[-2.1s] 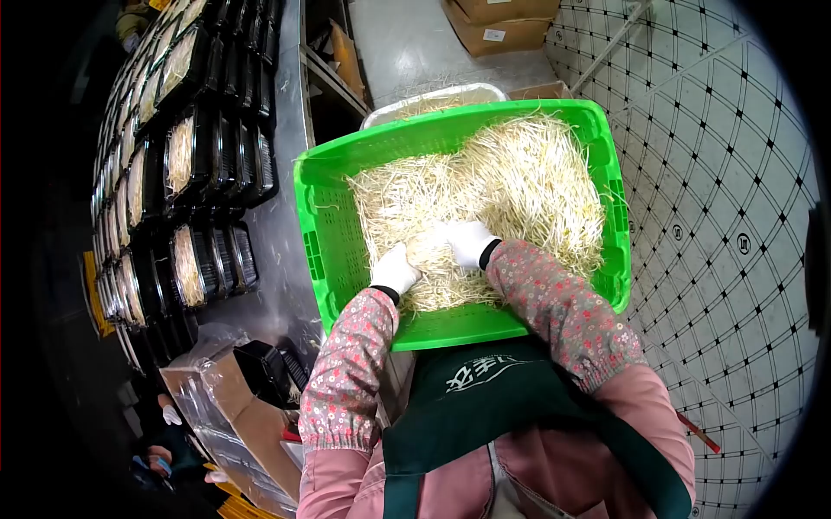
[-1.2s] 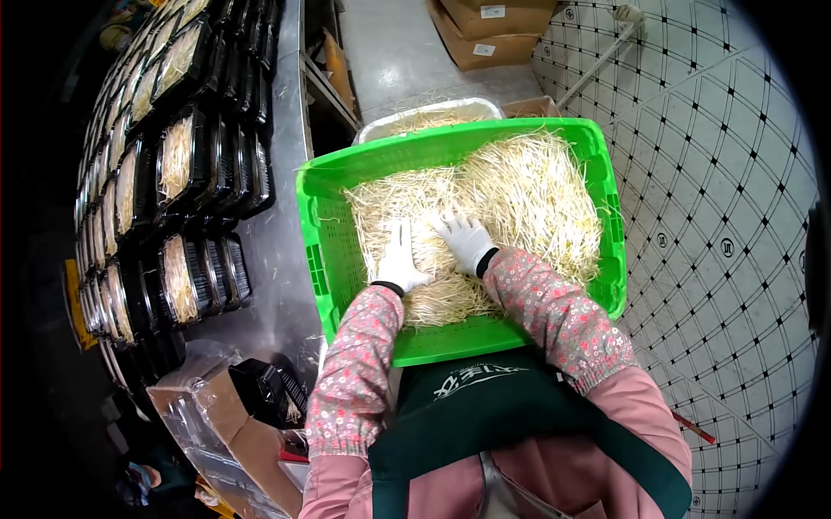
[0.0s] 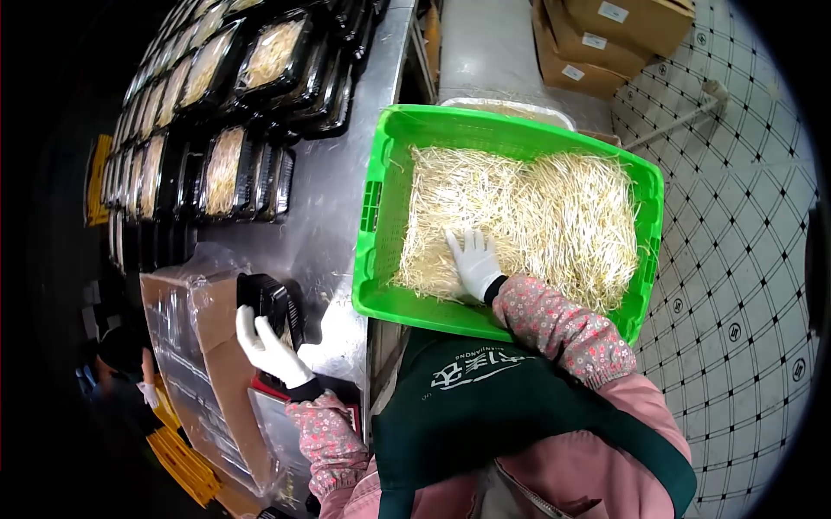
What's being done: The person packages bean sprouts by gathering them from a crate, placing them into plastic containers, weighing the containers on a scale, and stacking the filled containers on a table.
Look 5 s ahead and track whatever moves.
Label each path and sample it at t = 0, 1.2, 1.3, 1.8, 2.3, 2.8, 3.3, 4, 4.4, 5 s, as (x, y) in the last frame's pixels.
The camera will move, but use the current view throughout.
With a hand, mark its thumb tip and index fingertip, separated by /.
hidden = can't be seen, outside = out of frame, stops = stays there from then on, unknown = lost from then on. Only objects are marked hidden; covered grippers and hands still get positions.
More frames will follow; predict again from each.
black plastic tray: (266, 308) (254, 321) (248, 320) (245, 393) (272, 437) stops
bunch of bean sprouts: (465, 240) (470, 225) (468, 222) (275, 361) (269, 426) (274, 440) stops
left hand: (258, 320)/(242, 310) (238, 364)/(239, 359) (236, 365)/(235, 361) (263, 411)/(229, 403) (279, 454)/(255, 456) (280, 448)/(260, 443) (282, 447)/(255, 451) (275, 435)/(265, 429) (285, 442)/(255, 437) (260, 412)/(256, 395)
right hand: (458, 291)/(453, 228) (487, 250)/(491, 202) (476, 244)/(473, 194) (270, 383)/(258, 374) (287, 447)/(269, 446) (275, 425)/(251, 423) (225, 451)/(223, 444) (274, 432)/(274, 425) (267, 450)/(243, 442) (539, 223)/(581, 183)

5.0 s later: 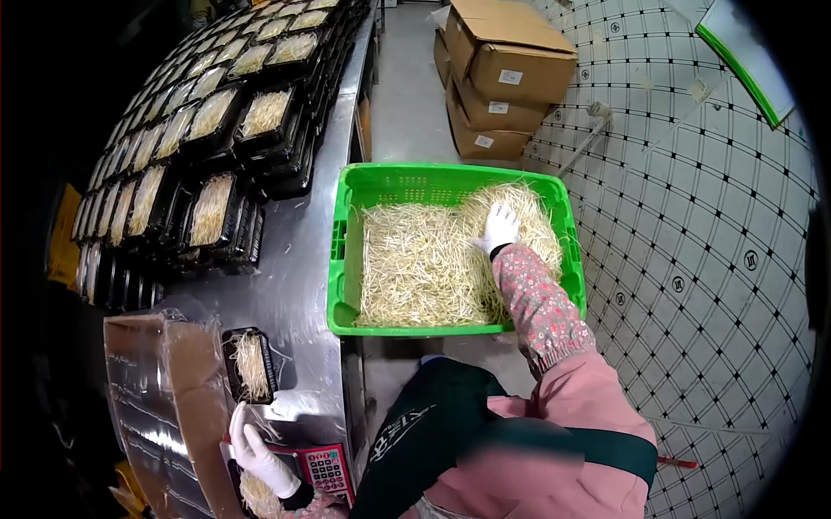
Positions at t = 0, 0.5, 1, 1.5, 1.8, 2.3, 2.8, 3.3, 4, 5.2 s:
left hand: (245, 424)/(240, 408) (323, 302)/(325, 290) (388, 269)/(372, 241) (419, 278)/(413, 245) (414, 262)/(406, 252) (409, 298)/(407, 253) (414, 270)/(393, 231) (408, 253)/(400, 244) (420, 282)/(408, 228) (408, 298)/(400, 260)
right hand: (473, 241)/(499, 202) (494, 216)/(490, 197) (479, 231)/(457, 189) (445, 283)/(447, 249) (444, 217)/(440, 214) (440, 266)/(420, 230) (441, 263)/(421, 223) (433, 202)/(423, 195) (444, 274)/(425, 224) (434, 257)/(420, 234)

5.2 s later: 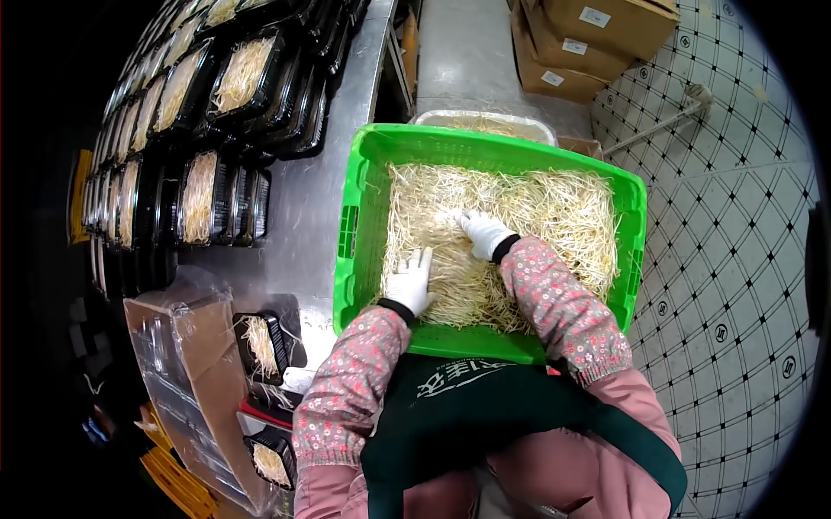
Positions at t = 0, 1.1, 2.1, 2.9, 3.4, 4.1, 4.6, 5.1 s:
left hand: (430, 294)/(427, 247) (371, 423)/(361, 408) (268, 479)/(253, 474) (264, 489)/(249, 485) (268, 467)/(257, 460) (260, 484)/(243, 482) (266, 478)/(257, 475) (262, 488)/(247, 484)
right hand: (469, 246)/(456, 213) (457, 240)/(455, 219) (266, 464)/(253, 463) (237, 379)/(234, 373) (266, 453)/(241, 449) (230, 417)/(228, 410) (260, 471)/(258, 464) (237, 423)/(220, 415)

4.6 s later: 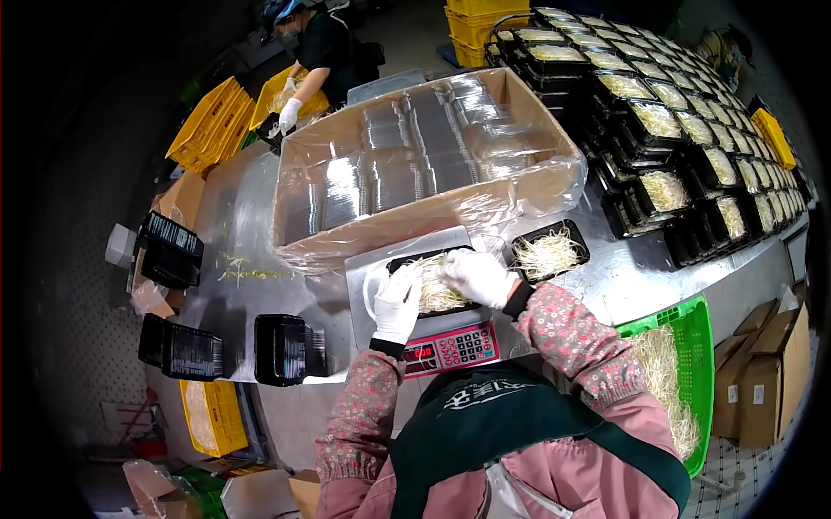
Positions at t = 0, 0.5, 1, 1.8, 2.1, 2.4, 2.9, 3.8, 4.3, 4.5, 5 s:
black plastic tray: (435, 283) (435, 283) (435, 283) (435, 283) (435, 283) (435, 283) (435, 286) (430, 282) (428, 277) (427, 276) (577, 239)
clear plastic lid: hidden hidden hidden (475, 158) (428, 239) (436, 277) (434, 285) (430, 281) (427, 276) (427, 275) (579, 237)
bunch of bean sprouts: (435, 284) (435, 284) (435, 284) (435, 284) (435, 284) (435, 284) (434, 288) (430, 282) (425, 280) (425, 283) (579, 239)
left hand: (417, 283)/(420, 270) (405, 281)/(401, 257) (444, 281)/(437, 258) (317, 257)/(359, 235) (375, 271)/(368, 253) (405, 273)/(401, 267) (389, 278)/(388, 266) (403, 315)/(397, 312) (421, 298)/(445, 304) (419, 301)/(440, 312) (389, 268)/(364, 249)
right hand: (443, 280)/(445, 274) (526, 251)/(526, 228) (420, 285)/(439, 250) (493, 163)/(486, 159) (468, 239)/(454, 199) (477, 246)/(473, 236) (457, 248)/(454, 248) (476, 286)/(484, 281) (391, 280)/(389, 245) (397, 272)/(399, 242) (606, 242)/(601, 243)

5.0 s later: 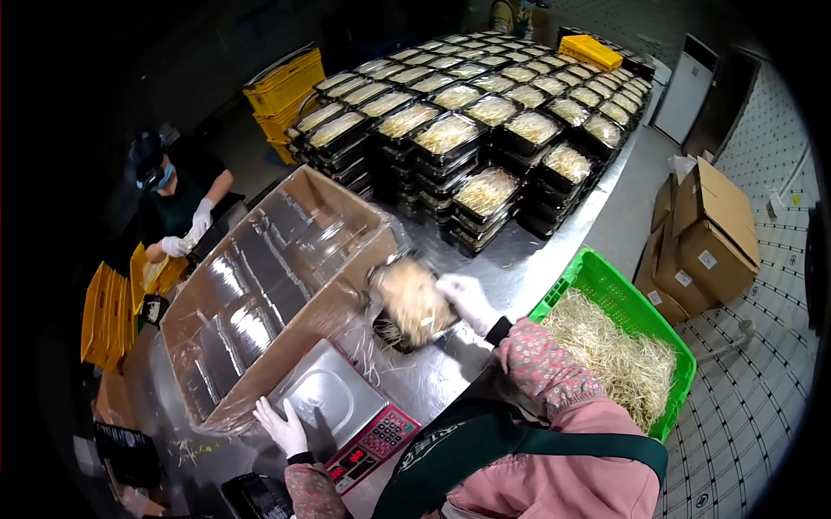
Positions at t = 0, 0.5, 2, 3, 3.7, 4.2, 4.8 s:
black plastic tray: (413, 300) (492, 177) (483, 175) stops
black plastic tray: (400, 333) (400, 333) (400, 333) (400, 333) (400, 333) (400, 333) (409, 313)
clear plastic lid: (413, 297) (491, 176) (483, 173) stops
bunch of bean sprouts: (413, 300) (492, 176) (484, 174) stops
bunch of bean sprouts: hidden hidden hidden (583, 353) (626, 333) (594, 337) (573, 344)
left hand: (286, 404)/(260, 398) (442, 356)/(437, 337) (531, 373)/(532, 341) (555, 373)/(588, 335) (551, 359)/(556, 354) (550, 338)/(550, 324) (389, 339)/(381, 339)
right hand: (438, 286)/(435, 290) (506, 180)/(516, 176) (597, 380)/(623, 355) (576, 386)/(596, 337) (630, 350)/(634, 341) (589, 346)/(606, 319) (573, 361)/(579, 340)

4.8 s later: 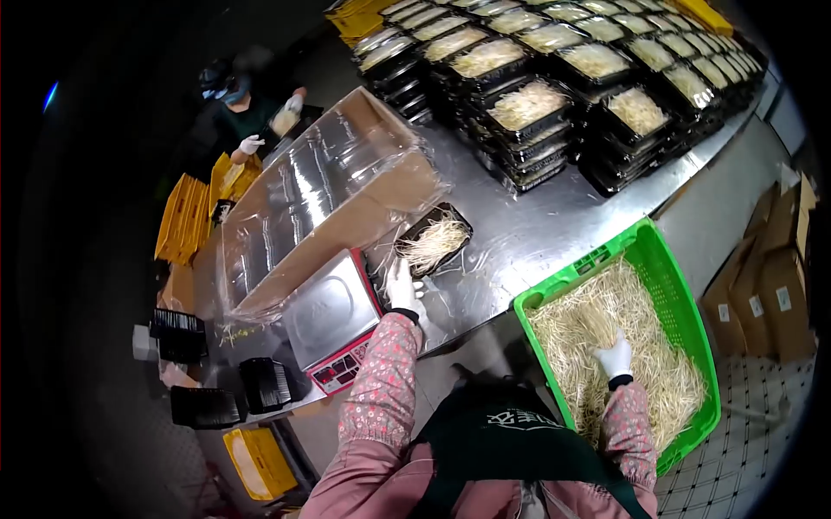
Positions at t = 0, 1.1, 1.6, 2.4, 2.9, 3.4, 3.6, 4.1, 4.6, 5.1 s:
black plastic tray: (432, 240) (311, 318) (320, 312) stops
black plastic tray: (262, 385) (262, 385) (262, 385) (255, 384) (231, 376) (335, 276) (410, 241) (390, 259) stops
bunch of bean sprouts: (596, 328) (297, 329) (302, 317) stops
small tuft of bean sprouts: hidden hidden hidden (387, 251) (312, 244) (276, 303) (383, 260) (303, 291) stops
left hand: (404, 261)/(401, 260) (278, 329)/(265, 315) (312, 318)/(303, 298) (254, 368)/(235, 370) (241, 385)/(237, 383) (339, 317)/(342, 304) (339, 316)/(331, 296) (307, 316)/(292, 302) (297, 325)/(286, 308) (321, 315)/(304, 296)
right hand: (591, 348)/(610, 326) (310, 338)/(296, 314) (336, 303)/(330, 292) (427, 248)/(428, 238) (362, 232)/(355, 222) (347, 257)/(326, 224) (438, 225)/(427, 212) (324, 326)/(302, 290) (372, 271)/(377, 263) (340, 302)/(341, 300)

